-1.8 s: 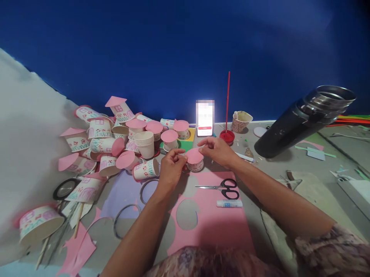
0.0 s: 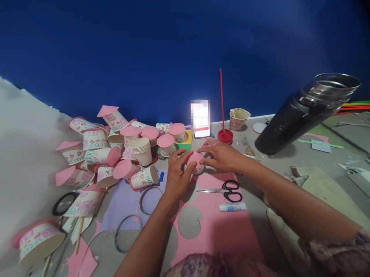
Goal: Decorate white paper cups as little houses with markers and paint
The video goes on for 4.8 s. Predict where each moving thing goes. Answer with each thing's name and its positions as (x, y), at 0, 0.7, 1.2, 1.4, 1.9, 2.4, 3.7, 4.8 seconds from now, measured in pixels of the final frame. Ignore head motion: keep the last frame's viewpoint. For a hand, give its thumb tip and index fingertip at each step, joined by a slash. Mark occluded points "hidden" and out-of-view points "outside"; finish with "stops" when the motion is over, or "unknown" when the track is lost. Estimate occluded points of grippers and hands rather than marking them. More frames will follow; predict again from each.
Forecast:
left hand: (193, 161)/(194, 152) (191, 161)/(191, 151) (187, 162)/(189, 152) (186, 160)/(186, 152) (191, 163)/(188, 152) (187, 160)/(186, 152) (184, 153)/(187, 149) (188, 164)/(190, 154)
right hand: (201, 160)/(194, 153) (199, 161)/(196, 156) (194, 165)/(191, 154) (196, 160)/(193, 148) (197, 166)/(193, 149) (197, 159)/(193, 148) (199, 147)/(192, 144) (201, 163)/(195, 155)

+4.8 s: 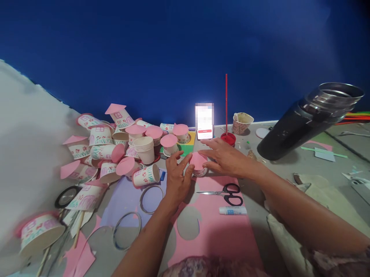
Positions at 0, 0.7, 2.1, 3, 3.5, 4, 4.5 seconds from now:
left hand: (190, 164)/(192, 155) (190, 163)/(188, 154) (194, 156)/(185, 165) (188, 163)/(190, 156) (191, 164)/(190, 156) (188, 165)/(190, 159) (190, 166)/(193, 164)
right hand: (203, 164)/(197, 156) (203, 163)/(198, 150) (201, 164)/(195, 155) (203, 158)/(197, 150) (201, 162)/(197, 152) (203, 157)/(199, 148) (204, 166)/(202, 159)

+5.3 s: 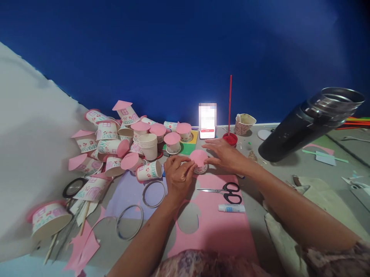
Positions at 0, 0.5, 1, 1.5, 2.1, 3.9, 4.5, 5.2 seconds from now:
decorated paper cup house with pink roof: (199, 162) (199, 161) (186, 157) (193, 145) (191, 152) (205, 168) (200, 174) (198, 174)
left hand: (194, 162)/(195, 163) (202, 166)/(186, 143) (178, 156)/(171, 137) (183, 158)/(175, 142) (184, 155)/(184, 153) (195, 160)/(201, 161) (188, 164)/(192, 156) (197, 166)/(193, 153)
right hand: (204, 161)/(201, 148) (208, 152)/(205, 141) (205, 160)/(200, 155) (202, 151)/(205, 160) (194, 161)/(195, 169) (213, 153)/(207, 152) (208, 158)/(205, 159) (203, 164)/(199, 162)

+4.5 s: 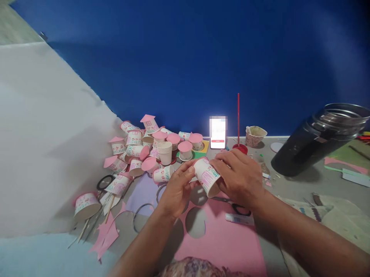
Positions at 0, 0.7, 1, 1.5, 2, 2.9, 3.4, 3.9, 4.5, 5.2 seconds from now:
decorated paper cup house with pink roof: (206, 176) (205, 177) (206, 177) (207, 178) (207, 178) (206, 177) (207, 174) (215, 164) (216, 167) (197, 173)
left hand: (196, 165)/(201, 160) (204, 169)/(202, 158) stops
right hand: (214, 163)/(211, 164) (210, 169)/(207, 167) (210, 169)/(207, 168) (211, 168)/(207, 167) (211, 167)/(207, 168) (210, 168)/(206, 165) (209, 165)/(207, 165) (208, 163)/(207, 159) (206, 166)/(204, 163) (209, 172)/(198, 156)

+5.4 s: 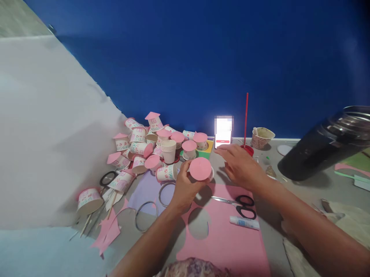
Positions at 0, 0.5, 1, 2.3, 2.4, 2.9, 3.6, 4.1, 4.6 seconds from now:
decorated paper cup house with pink roof: (201, 171) (213, 170) stops
left hand: (209, 178)/(198, 162) (212, 182)/(207, 160) (207, 165)/(211, 161) (208, 170)/(210, 160) (207, 170)/(210, 161) (209, 170)/(211, 161) (210, 171)/(210, 164) (208, 170)/(211, 163) (215, 176)/(203, 156)
right hand: (226, 165)/(212, 153) (223, 156)/(220, 159) (219, 159)/(215, 161) (222, 166)/(215, 161) (223, 167)/(216, 160) (222, 167)/(216, 161) (222, 169)/(217, 162) (222, 168)/(218, 163) (226, 163)/(224, 153)

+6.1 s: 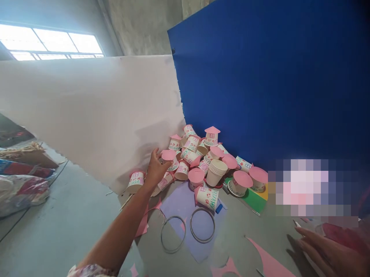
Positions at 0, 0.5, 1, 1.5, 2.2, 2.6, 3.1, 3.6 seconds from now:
plain white paper cup: (217, 169) (217, 169) (217, 169) (217, 167) (255, 217) (284, 268) (283, 265) (276, 248)
left hand: (171, 160)/(158, 148) (169, 164)/(155, 151) (211, 165)/(216, 168) (211, 168)/(210, 171) (243, 212)/(232, 210) (268, 240)/(257, 244) outside/(290, 249) (282, 244)/(280, 235)

